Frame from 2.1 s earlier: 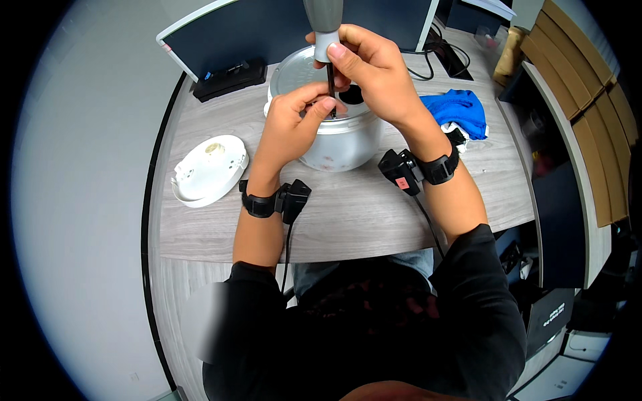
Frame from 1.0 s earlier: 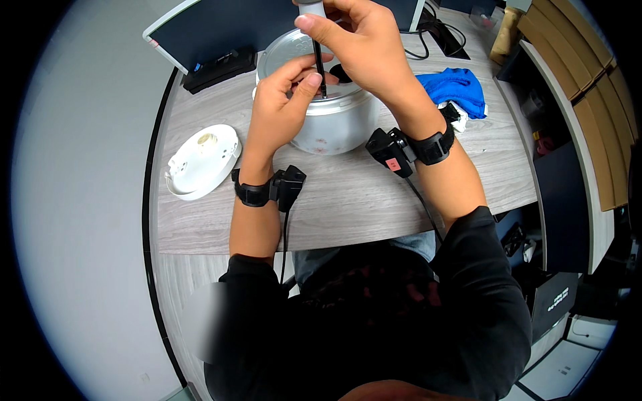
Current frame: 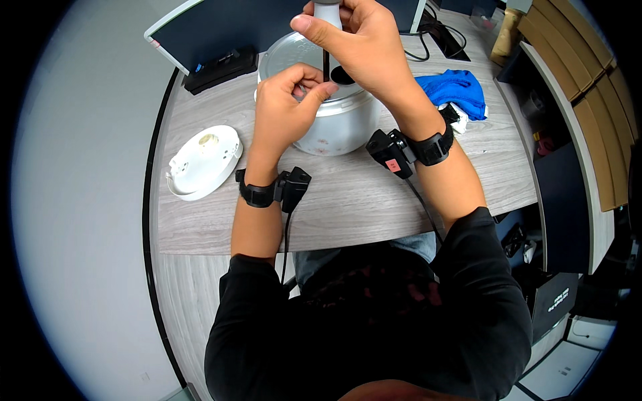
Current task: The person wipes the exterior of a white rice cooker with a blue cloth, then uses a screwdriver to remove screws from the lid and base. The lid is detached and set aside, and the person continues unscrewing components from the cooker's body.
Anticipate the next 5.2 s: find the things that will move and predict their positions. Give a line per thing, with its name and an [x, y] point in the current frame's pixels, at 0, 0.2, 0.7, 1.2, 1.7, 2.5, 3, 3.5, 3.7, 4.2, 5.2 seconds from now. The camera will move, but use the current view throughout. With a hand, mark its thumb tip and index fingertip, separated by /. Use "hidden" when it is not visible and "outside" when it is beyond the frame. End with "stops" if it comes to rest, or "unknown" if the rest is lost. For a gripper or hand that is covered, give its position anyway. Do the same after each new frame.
grey-handled screwdriver: [327, 16] [325, 13] [315, 15] [305, 20] [326, 26] [491, 108] [508, 151] [502, 144] [493, 135] [349, 88] [409, 76]
white rice cooker: [323, 104] [323, 104] [323, 104] [323, 104] [323, 104] [323, 104] [323, 104] [323, 104] [323, 104] [323, 104] [342, 113]
small metal screw: hidden hidden hidden [325, 95] [331, 92] hidden hidden hidden hidden [473, 155] hidden
left hand: [330, 85]/[325, 84] [333, 87]/[330, 82] [332, 89]/[325, 82] [328, 98]/[331, 77] [337, 95]/[339, 74] [443, 143]/[461, 125] [462, 150]/[473, 142] [461, 151]/[470, 139] [451, 152]/[463, 137] [306, 133]/[301, 108] [347, 160]/[340, 124]
right hand: [298, 23]/[305, 9] [302, 25]/[308, 10] [291, 29]/[308, 17] [294, 24]/[296, 12] [325, 11]/[320, 5] [506, 88]/[507, 84] [509, 145]/[506, 143] [500, 140]/[499, 139] [491, 130]/[490, 126] [339, 109]/[336, 87] [398, 73]/[393, 68]

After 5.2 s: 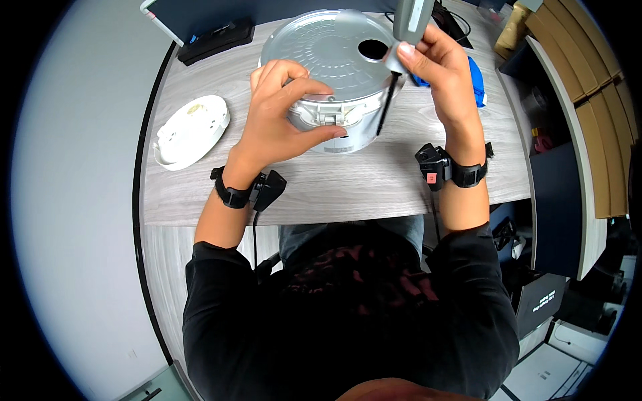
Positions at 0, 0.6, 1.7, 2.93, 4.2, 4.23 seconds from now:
grey-handled screwdriver: [402, 48] [339, 21] [328, 5] outside [325, 5] [322, 2]
left hand: [333, 132]/[327, 93] [336, 68]/[340, 64] [329, 64]/[345, 71] [337, 69]/[346, 65] [337, 78]/[336, 67] [336, 80]/[337, 68]
right hand: [391, 44]/[387, 40] outside [309, 14]/[327, 1] [302, 8]/[325, 1] [303, 11]/outside [303, 11]/outside

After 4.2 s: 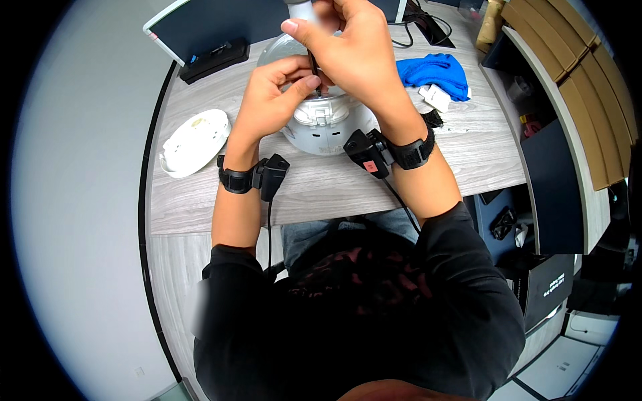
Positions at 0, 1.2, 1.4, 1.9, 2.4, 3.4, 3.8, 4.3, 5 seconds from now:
grey-handled screwdriver: [302, 16] [310, 20] [307, 18] [307, 20] [311, 41] [310, 53] stops
left hand: [321, 82]/[322, 72] [319, 82]/[324, 83] [318, 84]/[318, 84] [318, 82]/[323, 81] [314, 96]/[312, 87] [312, 96]/[309, 91] [310, 92]/[308, 89] stops
right hand: [287, 24]/[306, 2] [292, 15]/outside [285, 20]/outside [288, 20]/outside [288, 18]/outside [284, 21]/outside [291, 17]/outside [292, 19]/outside [279, 18]/outside

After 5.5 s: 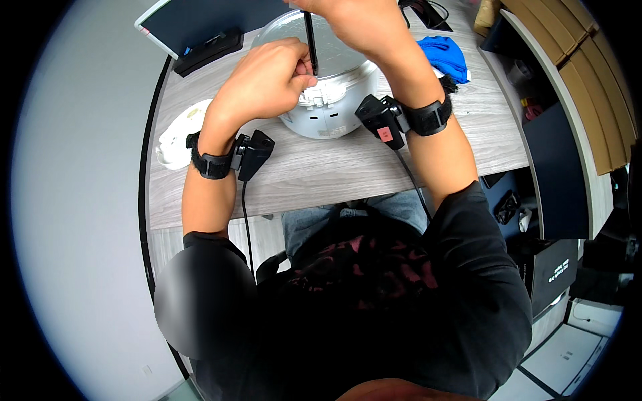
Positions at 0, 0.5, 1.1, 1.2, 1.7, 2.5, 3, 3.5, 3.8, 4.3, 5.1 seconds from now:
grey-handled screwdriver: [308, 24] [304, 23] [304, 40] [303, 39] [304, 28] [300, 29] [307, 26] [367, 34] [462, 76] [487, 100] [483, 104]
small metal screw: [316, 76] [315, 76] [314, 77] [312, 77] [315, 74] hidden hidden hidden hidden hidden [445, 127]
left hand: [305, 80]/[302, 69] [309, 78]/[300, 71] [309, 77]/[300, 71] [309, 78]/[299, 72] [314, 77]/[299, 72] [318, 74]/[297, 71] [322, 74]/[298, 65] [370, 68]/[341, 61] [441, 101]/[423, 100] [443, 121]/[439, 117] [446, 123]/[441, 117]
right hand: outside outside outside outside outside outside outside outside [478, 34]/[483, 13] [494, 88]/[507, 75] [488, 95]/[500, 82]

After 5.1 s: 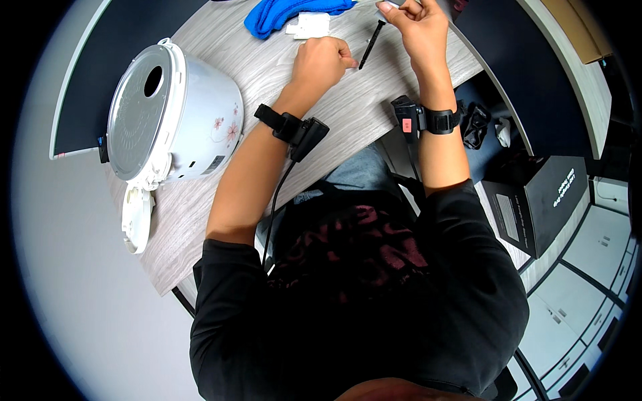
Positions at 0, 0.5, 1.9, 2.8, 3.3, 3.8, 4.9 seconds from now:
grey-handled screwdriver: [381, 22] [370, 20] [166, 37] [118, 85] [109, 74] [97, 52] [97, 57]
white rice cooker: [174, 114] [174, 114] [176, 89] stops
small metal screw: [355, 68] [342, 63] stops
left hand: [353, 64]/[345, 60] [333, 90]/[330, 69] [189, 108]/[158, 102] [148, 84]/[160, 71] [138, 80]/[148, 57] [150, 71]/[159, 65] [140, 74]/[152, 63]
right hand: [381, 8]/outside [367, 6]/outside [148, 36]/[141, 19] [72, 69]/[80, 33] [82, 73]/[82, 48] [92, 63]/[89, 47] [81, 77]/[79, 52]

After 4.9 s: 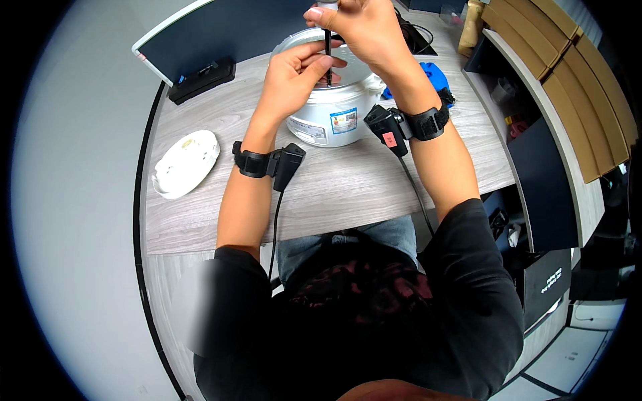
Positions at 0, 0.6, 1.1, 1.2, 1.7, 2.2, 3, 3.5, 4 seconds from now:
grey-handled screwdriver: [327, 14] [324, 15] [334, 21] [335, 18] [335, 21] [329, 34] [329, 32] [461, 89] [490, 134]
small metal screw: [329, 86] [329, 85] [330, 86] [329, 86] [331, 86] [329, 85] [332, 79] [419, 120] hidden
left hand: [332, 58]/[342, 58] [333, 64]/[339, 61] [335, 68]/[335, 63] [338, 70]/[338, 62] [337, 68]/[336, 66] [338, 71]/[337, 60] [331, 83]/[338, 64] [423, 126]/[432, 115] [435, 149]/[435, 146]
right hand: [307, 11]/outside [311, 15]/[322, 6] [307, 15]/[323, 4] [308, 17]/[320, 5] [308, 13]/[320, 3] [311, 10]/outside [319, 7]/outside [477, 73]/[485, 59] [488, 128]/[496, 126]

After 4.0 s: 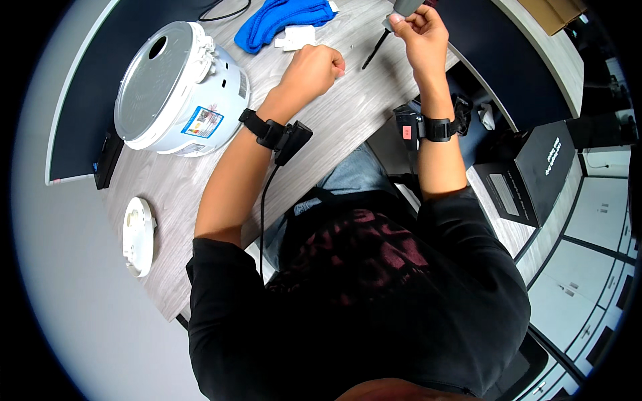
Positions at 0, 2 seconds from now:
grey-handled screwdriver: [393, 21] [197, 43]
left hand: [339, 71]/[337, 67] [153, 124]/[137, 111]
right hand: [386, 16]/[396, 8] [182, 63]/[182, 41]

